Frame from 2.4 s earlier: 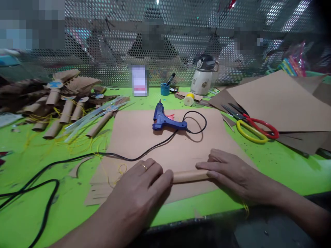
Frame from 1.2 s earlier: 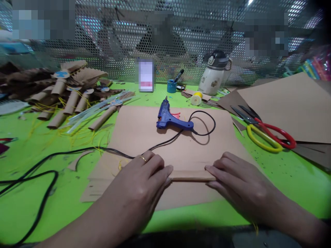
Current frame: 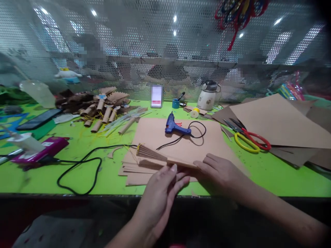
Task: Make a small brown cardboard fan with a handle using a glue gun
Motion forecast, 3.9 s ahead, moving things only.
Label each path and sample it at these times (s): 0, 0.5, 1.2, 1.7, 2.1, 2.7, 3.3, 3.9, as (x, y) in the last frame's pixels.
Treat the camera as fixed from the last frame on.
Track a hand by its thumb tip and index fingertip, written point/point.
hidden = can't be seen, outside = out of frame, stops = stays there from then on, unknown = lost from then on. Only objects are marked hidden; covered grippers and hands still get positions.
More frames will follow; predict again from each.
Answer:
brown pleated cardboard fan with rolled handle: (175, 163) (173, 162) (171, 157) (175, 153) (179, 148) (177, 141) (169, 137) (167, 140)
left hand: (178, 165)/(184, 164) (175, 161)/(178, 158) (171, 156)/(173, 155) (178, 152)/(180, 150) (180, 144)/(182, 143) (175, 131)/(178, 129) (170, 129)/(170, 127) (167, 128)/(167, 129)
right hand: (204, 171)/(195, 166) (211, 177)/(195, 171) (203, 176)/(197, 172) (188, 170)/(192, 178) (191, 167)/(190, 174) (199, 163)/(197, 149) (183, 158)/(181, 160) (180, 160)/(182, 157)

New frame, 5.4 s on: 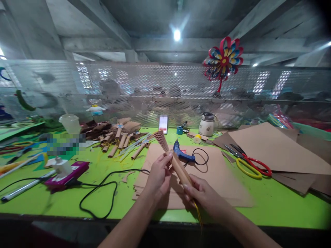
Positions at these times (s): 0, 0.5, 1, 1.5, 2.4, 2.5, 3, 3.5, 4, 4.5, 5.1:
brown pleated cardboard fan with rolled handle: (175, 163) (176, 164) (177, 164) (179, 167) (175, 208) (173, 215) (164, 229) (145, 236) (136, 238) (141, 241) (155, 226)
left hand: (174, 153)/(174, 153) (176, 155)/(176, 155) (179, 160)/(180, 162) (180, 162)/(181, 166) (181, 197)/(181, 206) (180, 207)/(180, 217) (171, 217)/(169, 231) (151, 227)/(153, 240) (138, 241)/outside outside (160, 215)/(165, 215)
right hand: (183, 185)/(180, 185) (182, 174)/(176, 179) (182, 173)/(180, 185) (183, 174)/(179, 184) (180, 159)/(180, 165) (172, 165)/(175, 169) (156, 169)/(156, 172) (144, 154)/(146, 155) (139, 139)/(137, 141) (151, 151)/(155, 155) (176, 221)/(183, 231)

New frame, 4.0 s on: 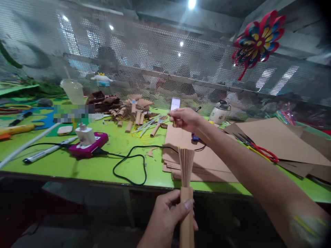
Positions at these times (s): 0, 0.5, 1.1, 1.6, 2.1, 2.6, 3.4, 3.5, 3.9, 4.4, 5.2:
brown pleated cardboard fan with rolled handle: (186, 198) (189, 201) (204, 190) (211, 164) (214, 165) (219, 169) (209, 147) (208, 142) (206, 138) (205, 141) (208, 145)
blue hot glue gun: (195, 138) (195, 138) (195, 138) (195, 138) (195, 138) (195, 138) (195, 138) (195, 138) (196, 134) (225, 121) (237, 143)
left hand: (193, 200)/(193, 207) (196, 209)/(196, 213) (209, 182)/(209, 183) (216, 155)/(214, 156) (217, 154)/(214, 154) (217, 156)/(214, 157) (211, 134)/(207, 137) (211, 130)/(207, 134) (207, 127)/(206, 130) (205, 129)/(202, 133) (213, 134)/(208, 140)
right hand: (170, 115)/(171, 116) (181, 128)/(184, 132) (226, 187)/(226, 195) (223, 199)/(221, 213) (227, 195)/(226, 210) (238, 200)/(236, 217) (227, 153)/(227, 162) (218, 139)/(215, 142) (203, 140)/(202, 136) (225, 124)/(221, 125) (243, 141)/(238, 154)

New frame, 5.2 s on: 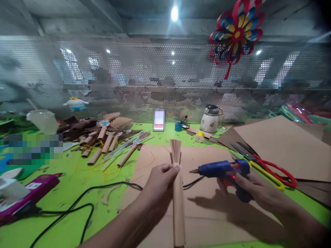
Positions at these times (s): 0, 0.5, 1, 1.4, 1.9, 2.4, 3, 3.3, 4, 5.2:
brown pleated cardboard fan with rolled handle: (178, 186) (179, 188) (181, 187) (184, 188) stops
left hand: (184, 167)/(181, 174) (185, 168)/(182, 175) (185, 169)/(186, 174) (188, 170)/(188, 175) stops
right hand: (230, 176)/(227, 194) (228, 173)/(223, 190) (226, 177)/(224, 191) (223, 175)/(224, 190) (223, 175)/(224, 189) (222, 176)/(226, 191) (222, 176)/(224, 189) (223, 178)/(225, 190) (223, 177)/(225, 190) (222, 176)/(222, 189)

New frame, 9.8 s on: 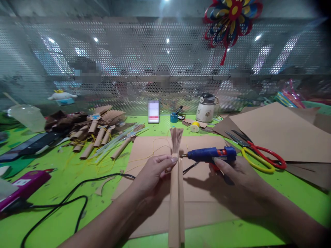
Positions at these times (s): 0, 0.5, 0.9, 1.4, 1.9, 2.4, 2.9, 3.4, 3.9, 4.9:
blue hot glue gun: (215, 156) (217, 156) (216, 156) (216, 155) (215, 155) (215, 156) (216, 156) (215, 159) (213, 162) (213, 159)

